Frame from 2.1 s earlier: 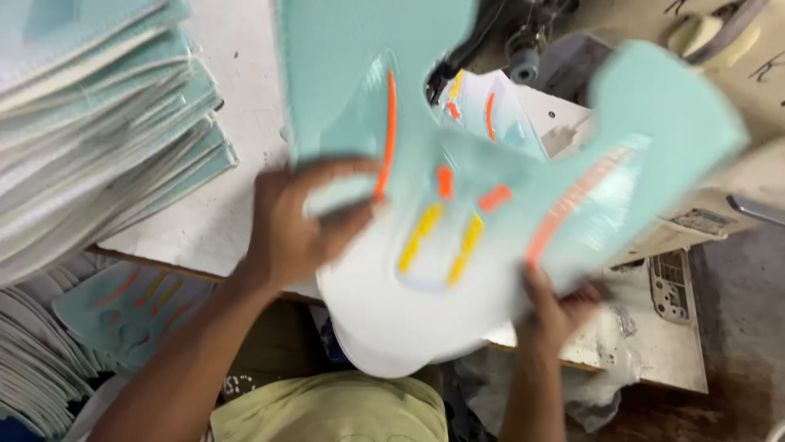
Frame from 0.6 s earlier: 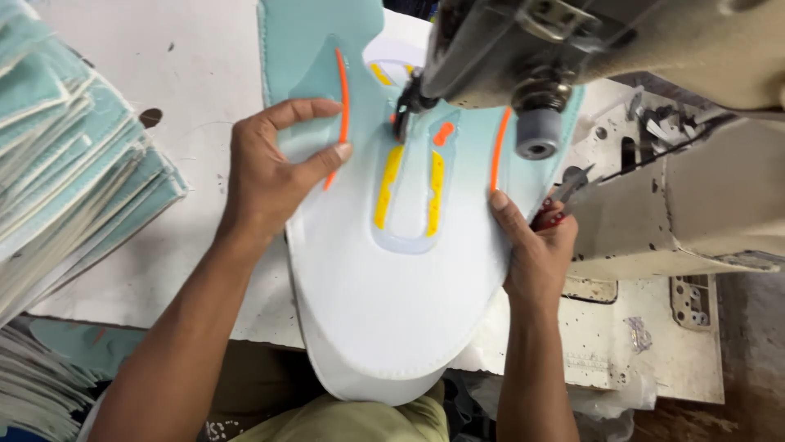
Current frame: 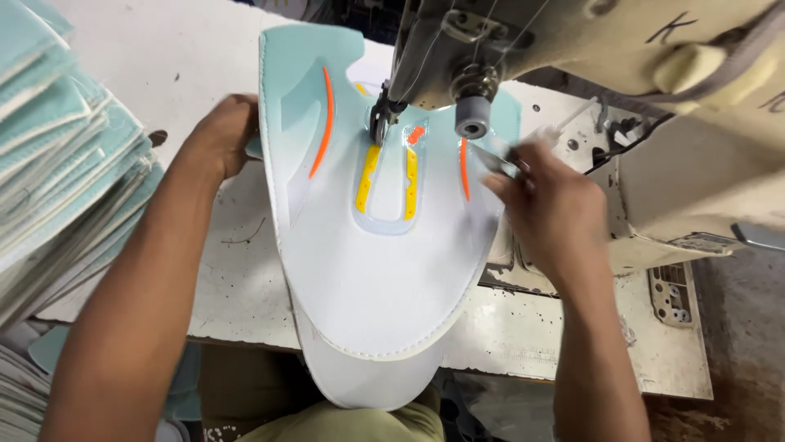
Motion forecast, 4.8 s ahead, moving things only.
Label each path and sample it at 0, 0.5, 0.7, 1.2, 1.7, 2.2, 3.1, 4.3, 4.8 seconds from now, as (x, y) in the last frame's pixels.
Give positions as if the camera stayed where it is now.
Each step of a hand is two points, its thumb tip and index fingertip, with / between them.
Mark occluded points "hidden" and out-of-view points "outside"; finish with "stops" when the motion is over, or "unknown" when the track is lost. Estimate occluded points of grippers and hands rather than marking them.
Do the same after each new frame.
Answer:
red-handled thread snips: (505, 166) (504, 197) (503, 209) (502, 238) (508, 203) (508, 169) (472, 249) (519, 131) (511, 253)
mint and white shoe upper: (372, 80) outside outside (359, 37) hidden hidden hidden hidden hidden
mint and white shoe upper: (389, 182) (389, 182) (389, 182) (379, 192) (377, 181) (379, 144) (401, 137) (396, 172) (364, 171)
left hand: (277, 107)/(287, 111) outside outside (330, 241)/(319, 174) (337, 232)/(326, 178) (340, 189)/(332, 140) (332, 114)/(297, 44) (324, 176)/(335, 128) (301, 175)/(293, 128)
right hand: (485, 176)/(513, 158) (449, 107)/(447, 101) (435, 102)/(432, 83) (468, 246)/(480, 198) (454, 212)/(464, 177) (459, 175)/(468, 150) (423, 241)/(442, 206) (501, 148)/(508, 127) (467, 249)/(476, 217)

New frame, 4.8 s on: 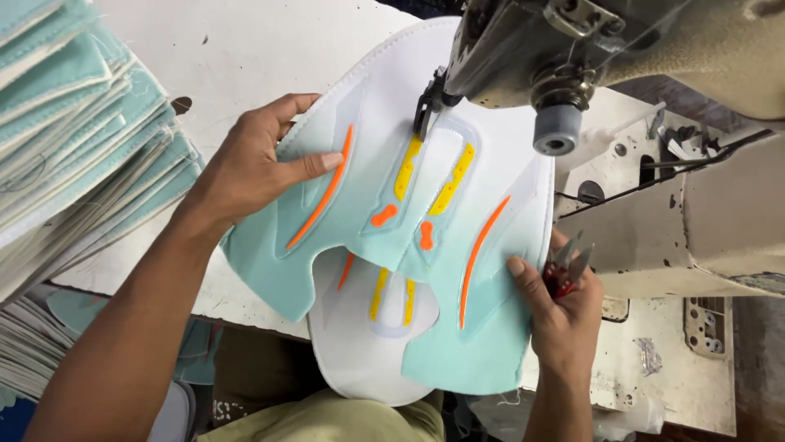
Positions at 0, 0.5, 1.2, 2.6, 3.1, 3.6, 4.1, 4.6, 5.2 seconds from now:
red-handled thread snips: (565, 270) (577, 225) (509, 302) (557, 256) (575, 208) hidden hidden hidden (573, 232)
mint and white shoe upper: (429, 174) (446, 149) (419, 91) (419, 91) (419, 91) (419, 91) outside outside hidden
mint and white shoe upper: (392, 301) (392, 301) (397, 291) (402, 234) (418, 196) (428, 170) (428, 170) (428, 170) (435, 184)
left hand: (341, 162)/(335, 108) (351, 125)/(340, 73) (328, 272)/(296, 244) (340, 182)/(333, 145) (352, 139)/(344, 104) (307, 85)/(255, 33) outside outside (378, 247)/(371, 186)
right hand: (515, 260)/(527, 224) (527, 219)/(540, 185) (486, 296)/(494, 294) (501, 241)/(553, 198) (519, 196)/(554, 162) (596, 186)/(579, 173) (518, 108)/(529, 120) (532, 76)/(535, 45) (519, 233)/(533, 194)

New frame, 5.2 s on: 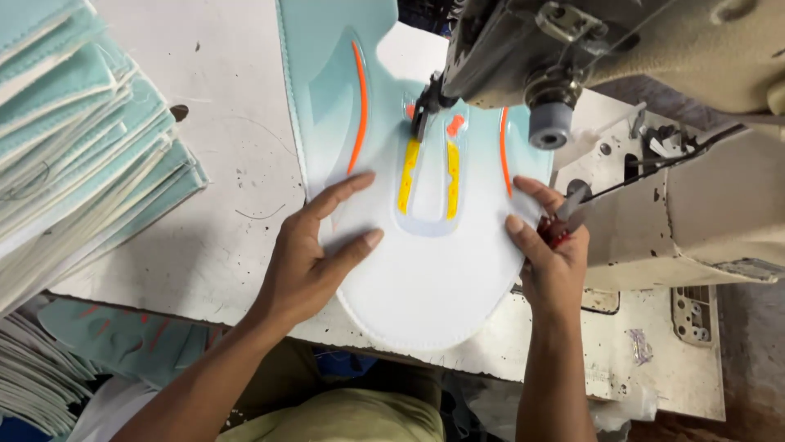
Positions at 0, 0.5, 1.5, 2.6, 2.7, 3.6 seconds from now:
red-handled thread snips: (562, 219) (559, 177) (492, 265) (581, 136) (589, 171) (573, 214)
mint and white shoe upper: (430, 178) (431, 138) (462, 139) (453, 166) (443, 177) (438, 123)
left hand: (380, 236)/(371, 179) (382, 188)/(372, 132) (370, 98)/(333, 8) (368, 165)/(381, 114) (361, 153)/(376, 96) (352, 124)/(338, 70)
right hand: (511, 221)/(523, 185) (505, 179)/(518, 146) (445, 249)/(459, 221) (558, 141)/(572, 132) (555, 186)/(572, 177) (526, 204)/(553, 167)

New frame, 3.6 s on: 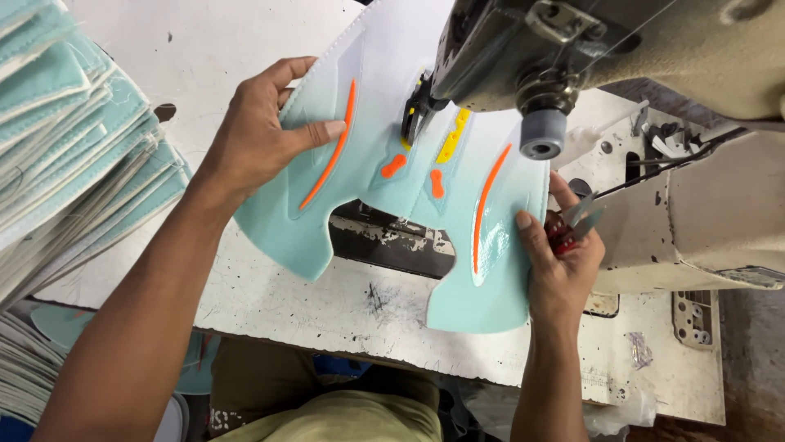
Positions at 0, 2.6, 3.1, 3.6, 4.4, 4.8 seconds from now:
red-handled thread snips: (569, 225) (7, 213) (27, 224) (160, 301) hidden hidden
mint and white shoe upper: (429, 133) (447, 75) stops
mint and white shoe upper: hidden outside outside (44, 341) (361, 429) (393, 300)
bunch of mint and white shoe uppers: (39, 80) outside outside (5, 288) (368, 345) (390, 291)
right hand: (521, 214)/(549, 177) outside outside/(18, 247) (154, 287)/(148, 252) (450, 409)/(459, 342) (467, 317)/(468, 323)

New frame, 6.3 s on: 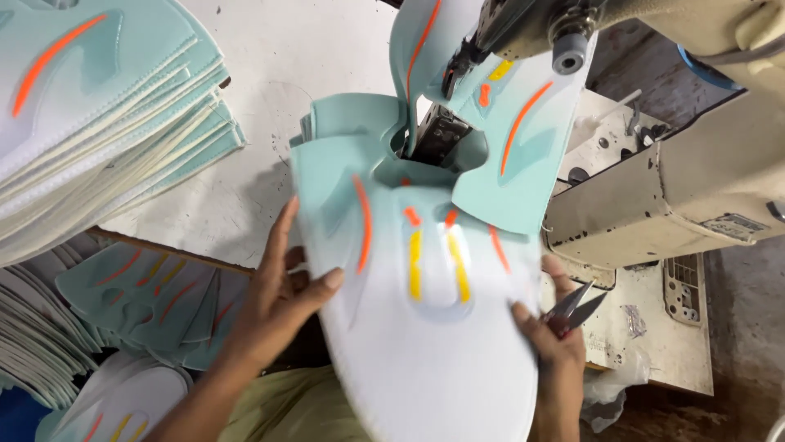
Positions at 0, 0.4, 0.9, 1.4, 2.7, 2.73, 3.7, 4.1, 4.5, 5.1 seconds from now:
red-handled thread snips: (567, 314) (438, 381) (568, 212) (568, 172) (582, 98) (578, 95) (627, 133) (574, 181) (571, 154) (581, 112)
mint and white shoe upper: (485, 64) (485, 64) (485, 64) (485, 64) (458, 16) (458, 14) outside hidden hidden hidden
mint and white shoe upper: (438, 266) (265, 369) (440, 195) (444, 157) (473, 111) (473, 111) (473, 111) (462, 132) (458, 121) (474, 80)
left hand: (343, 272)/(299, 202) (156, 317)/(177, 255) (392, 151)/(384, 111) (397, 113)/(387, 77) unknown
right hand: (506, 308)/(536, 267) (406, 393)/(401, 346) (513, 198)/(525, 181) (519, 160)/(528, 145) (577, 111)/(584, 93) (566, 106)/(578, 86) (601, 113)/(608, 101) (529, 182)/(531, 155) (527, 158)/(528, 134) (537, 114)/(539, 94)

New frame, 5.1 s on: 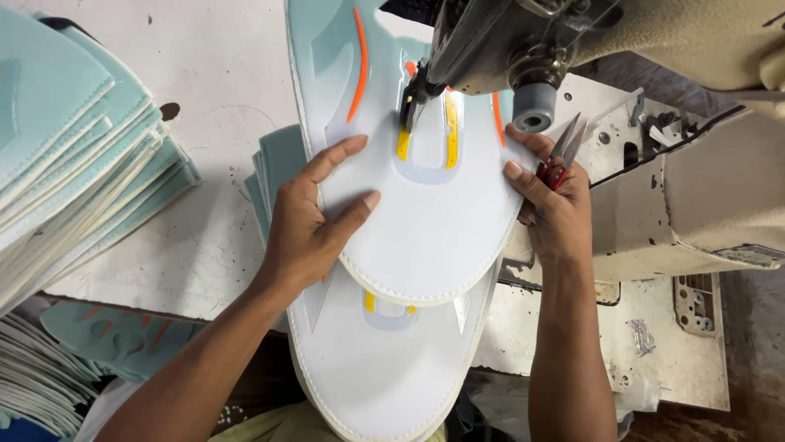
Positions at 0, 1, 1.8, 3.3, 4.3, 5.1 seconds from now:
red-handled thread snips: (559, 160) (503, 244) (586, 80) (568, 166) (530, 315) (543, 296)
mint and white shoe upper: (429, 133) (457, 122) (453, 138) (434, 95) (424, 94) (424, 94)
mint and white shoe upper: (390, 317) (390, 317) (390, 317) (390, 317) (395, 313) (395, 280)
left hand: (375, 199)/(365, 142) (319, 103)/(245, 39) (376, 183)/(380, 130) (328, 121)/(317, 60) (332, 349)/(270, 263) (329, 257)/(317, 210)
right hand: (507, 165)/(511, 134) (456, 229)/(464, 201) (573, 76)/(583, 65) (520, 162)/(542, 131) (501, 322)/(509, 290) (486, 283)/(511, 248)

